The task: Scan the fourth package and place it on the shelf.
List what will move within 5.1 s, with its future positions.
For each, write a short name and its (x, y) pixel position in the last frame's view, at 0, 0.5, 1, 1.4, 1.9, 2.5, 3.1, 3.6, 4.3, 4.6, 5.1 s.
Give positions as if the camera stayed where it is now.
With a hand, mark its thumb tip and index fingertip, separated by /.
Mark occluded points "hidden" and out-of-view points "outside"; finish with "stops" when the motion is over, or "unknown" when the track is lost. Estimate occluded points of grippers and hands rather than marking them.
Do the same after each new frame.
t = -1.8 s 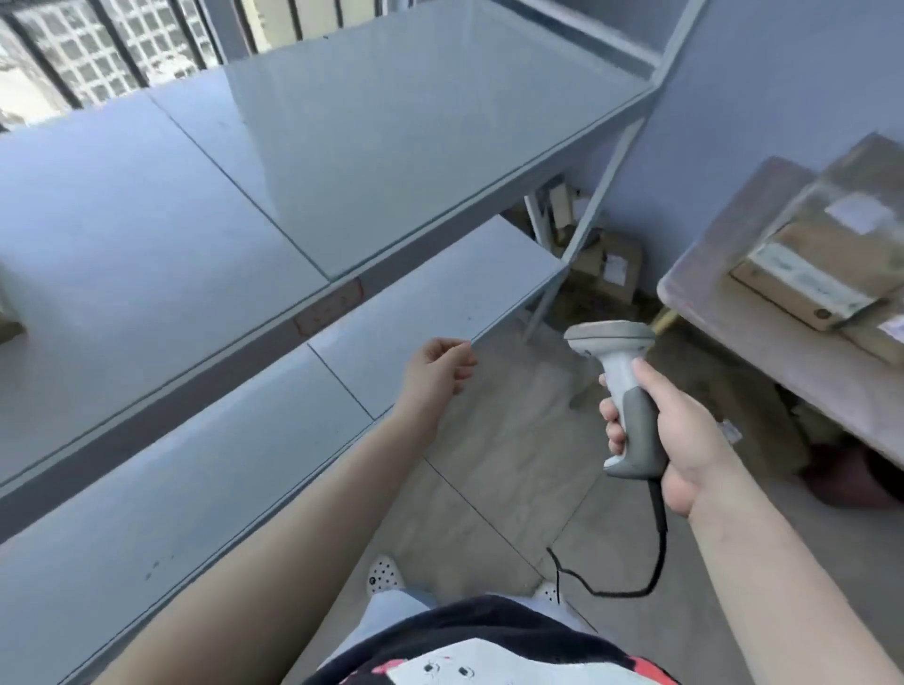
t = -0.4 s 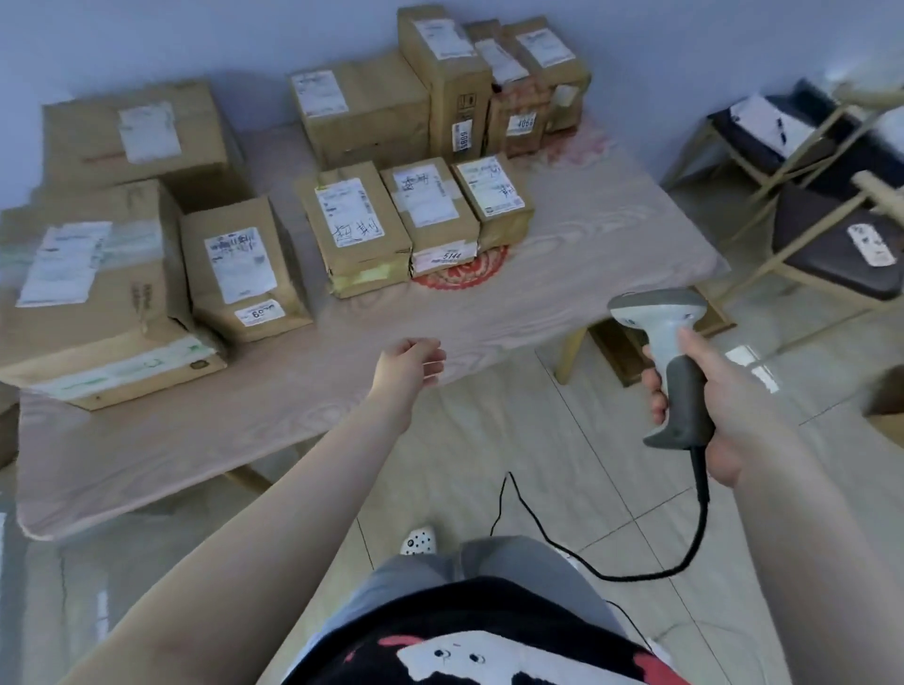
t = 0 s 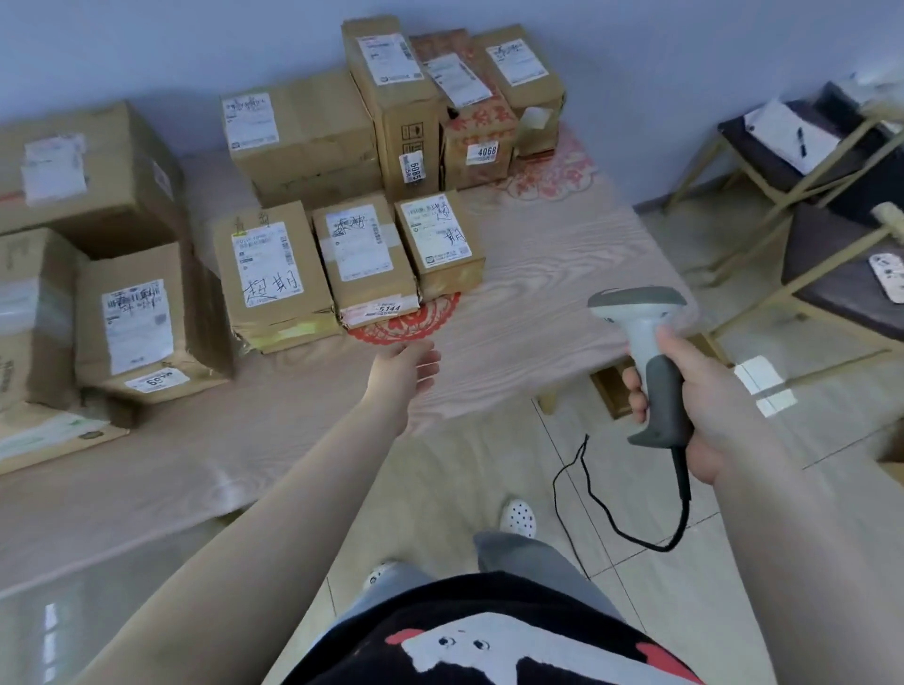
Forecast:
grey and white barcode scanner: (651, 357) (675, 239) (640, 200) (658, 176) (678, 171) (654, 147) (639, 148) (638, 161) (536, 347) (451, 526) outside
small cardboard box with white label: (439, 243) (439, 243) (443, 238) (504, 239) (525, 229) (534, 204) (528, 200) (525, 208) (368, 555) outside outside
left hand: (428, 343)/(431, 348) (463, 259)/(461, 290) (454, 232)/(449, 277) (519, 246)/(482, 296) (560, 239)/(505, 269) (566, 230)/(516, 248) (559, 222)/(507, 244) (554, 232)/(506, 255) (415, 561)/(392, 587) outside outside
right hand: (654, 322)/(626, 349) (675, 202)/(653, 233) (637, 171)/(619, 200) (652, 148)/(633, 185) (672, 142)/(652, 180) (647, 120)/(634, 159) (636, 117)/(613, 155) (637, 129)/(611, 168) (516, 333)/(521, 360) (420, 517)/(442, 539) outside

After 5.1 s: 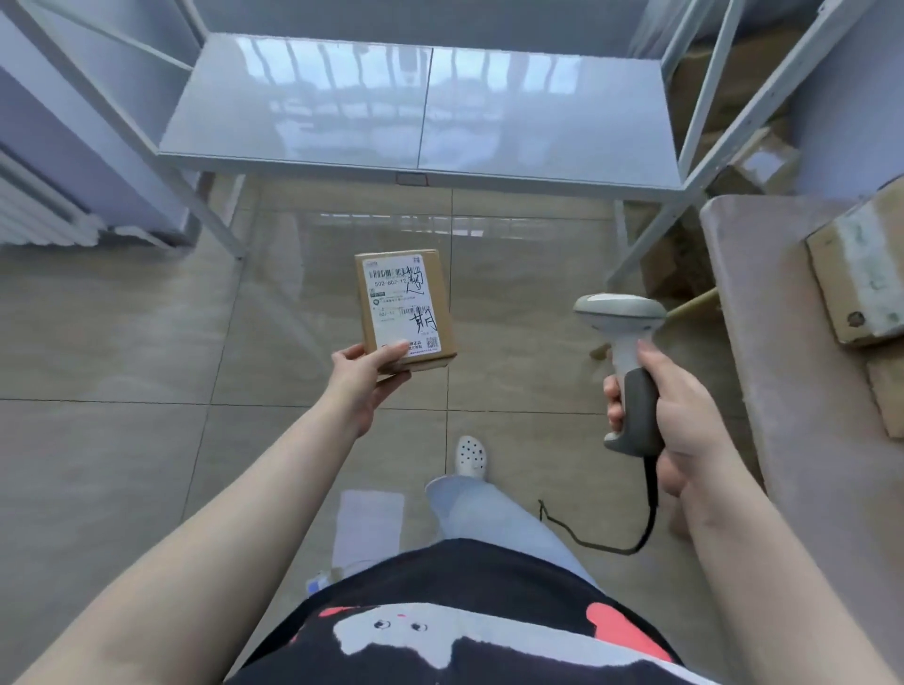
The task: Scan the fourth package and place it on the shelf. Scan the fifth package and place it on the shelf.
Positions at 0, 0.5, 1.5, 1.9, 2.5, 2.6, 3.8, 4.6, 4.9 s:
grey and white barcode scanner: (629, 367) (492, 162) outside outside outside outside outside (526, 161) (708, 389)
small cardboard box with white label: (404, 309) (319, 173) outside outside outside outside outside hidden hidden
left hand: (405, 346)/(372, 348) (330, 219)/(302, 234) outside outside outside outside outside (497, 108)/(491, 110) (636, 251)/(629, 256)
right hand: (636, 337)/(613, 363) (490, 128)/(481, 163) outside outside outside outside outside (553, 130)/(514, 158) (753, 368)/(688, 366)

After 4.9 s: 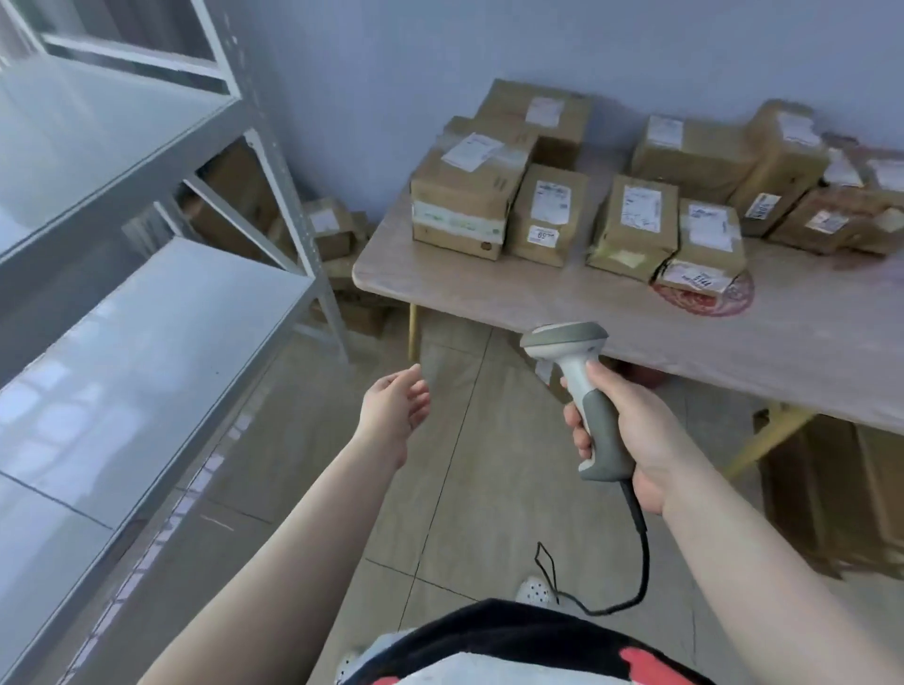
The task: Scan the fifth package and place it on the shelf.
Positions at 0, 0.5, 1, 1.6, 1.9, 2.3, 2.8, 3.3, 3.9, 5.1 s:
grey and white barcode scanner: (585, 393) (863, 364) outside outside outside outside outside outside outside outside
taped cardboard box with 5144 sticker: (705, 246) (705, 246) (705, 246) (698, 241) (713, 239) (712, 240) (707, 241) (752, 249) (793, 259) (845, 262)
left hand: (418, 368)/(419, 376) (663, 315)/(660, 322) (715, 261)/(691, 281) (730, 228)/(682, 271) (753, 251)/(691, 272) (753, 246)/(676, 270) (755, 247)/(690, 282) (768, 247)/(712, 276) (826, 278)/(762, 279) outside/(810, 284)
right hand: (583, 361)/(557, 393) (877, 332)/(830, 355) outside/(883, 296) outside outside outside outside outside outside outside

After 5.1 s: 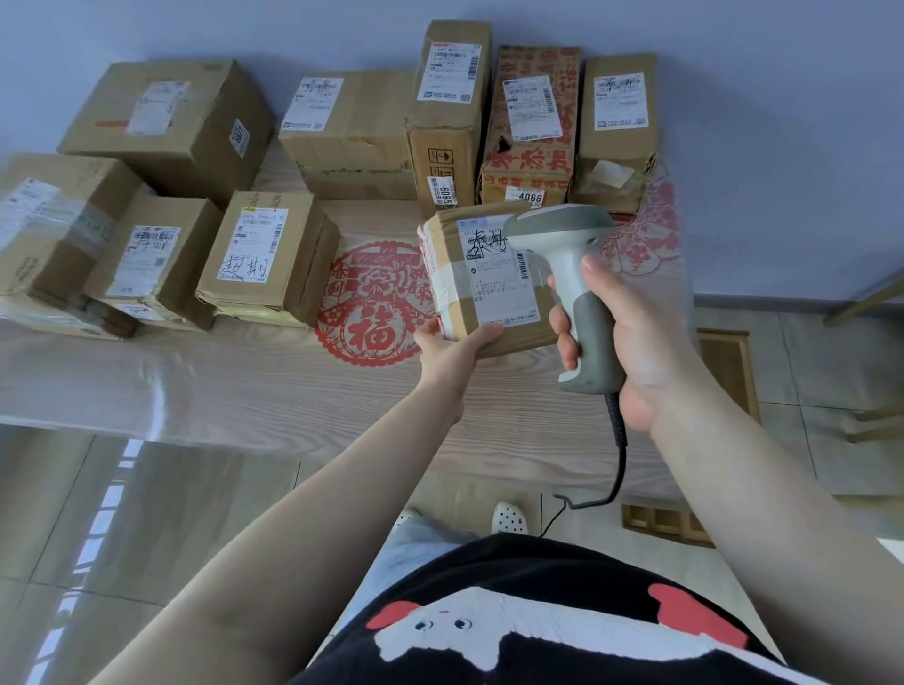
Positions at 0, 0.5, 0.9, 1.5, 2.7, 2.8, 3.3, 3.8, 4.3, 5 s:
grey and white barcode scanner: (576, 291) (576, 289) (575, 291) (493, 355) outside outside outside outside outside outside
taped cardboard box with 5144 sticker: (489, 278) (491, 279) (486, 277) (382, 311) outside outside outside outside outside outside
left hand: (504, 325)/(446, 320) (506, 325)/(447, 319) (498, 323)/(444, 321) (385, 355)/(356, 365) outside outside outside outside outside outside
right hand: (582, 251)/(550, 292) (579, 250)/(558, 284) (582, 252)/(548, 288) (488, 323)/(472, 352) outside outside outside outside outside outside

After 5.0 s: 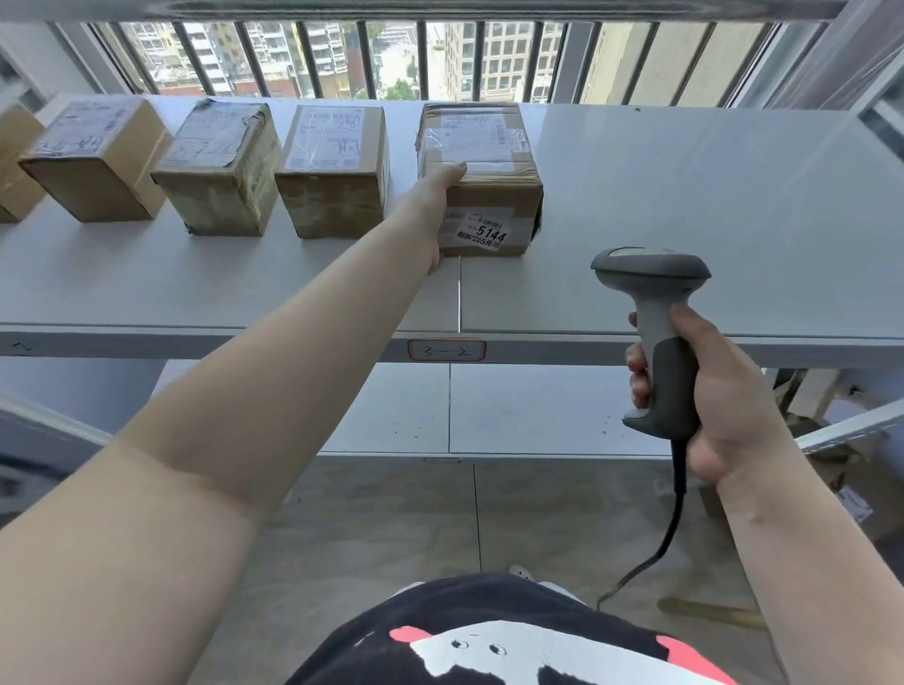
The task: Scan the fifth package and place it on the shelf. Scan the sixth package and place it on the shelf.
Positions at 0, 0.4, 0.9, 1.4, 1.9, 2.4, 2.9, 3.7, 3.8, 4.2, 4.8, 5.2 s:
grey and white barcode scanner: (658, 338) (663, 380) (847, 655) outside hidden hidden hidden hidden hidden hidden hidden hidden
left hand: (470, 164)/(459, 194) (513, 268)/(503, 272) (640, 461)/(635, 475) outside outside outside outside unknown
right hand: (673, 300)/(635, 321) (677, 340)/(640, 371) (873, 616)/(802, 610) outside unknown

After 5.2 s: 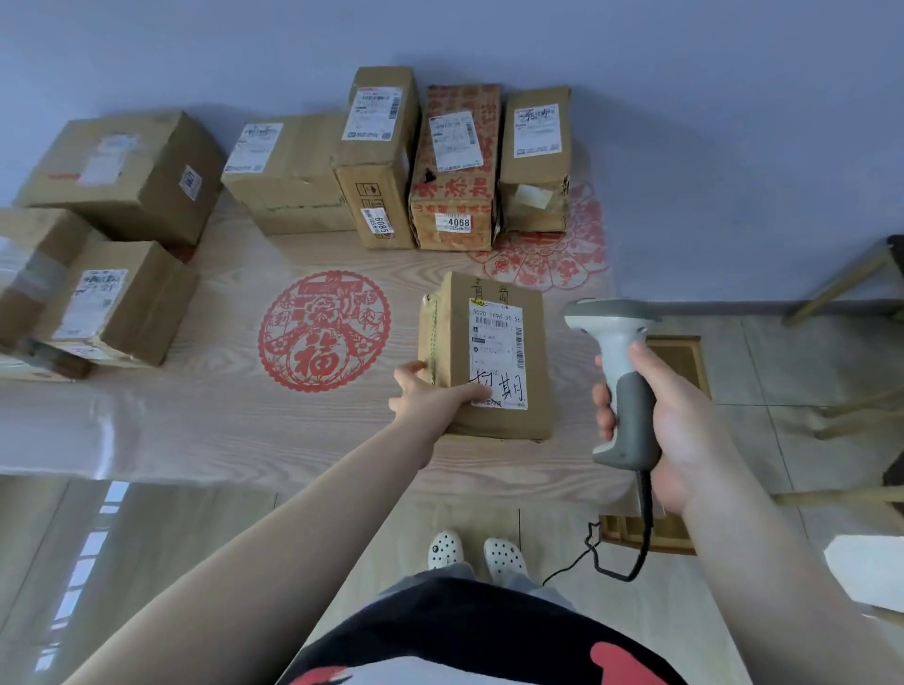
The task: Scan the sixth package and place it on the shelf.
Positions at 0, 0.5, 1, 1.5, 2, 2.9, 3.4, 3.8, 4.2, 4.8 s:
grey and white barcode scanner: (620, 377) (555, 356) (546, 361) (546, 371) (417, 420) outside outside outside outside outside
cardboard box with yellow tape and handwritten label: (486, 354) (472, 341) (462, 340) (434, 345) (297, 420) outside outside outside outside outside
left hand: (490, 389)/(425, 366) (482, 376)/(412, 358) (472, 376)/(404, 358) (440, 372)/(382, 375) (296, 460)/(263, 470) outside outside outside outside outside
right hand: (626, 340)/(587, 358) (555, 316)/(523, 347) (544, 321)/(515, 353) (547, 332)/(515, 363) (399, 384)/(390, 421) outside outside outside outside outside

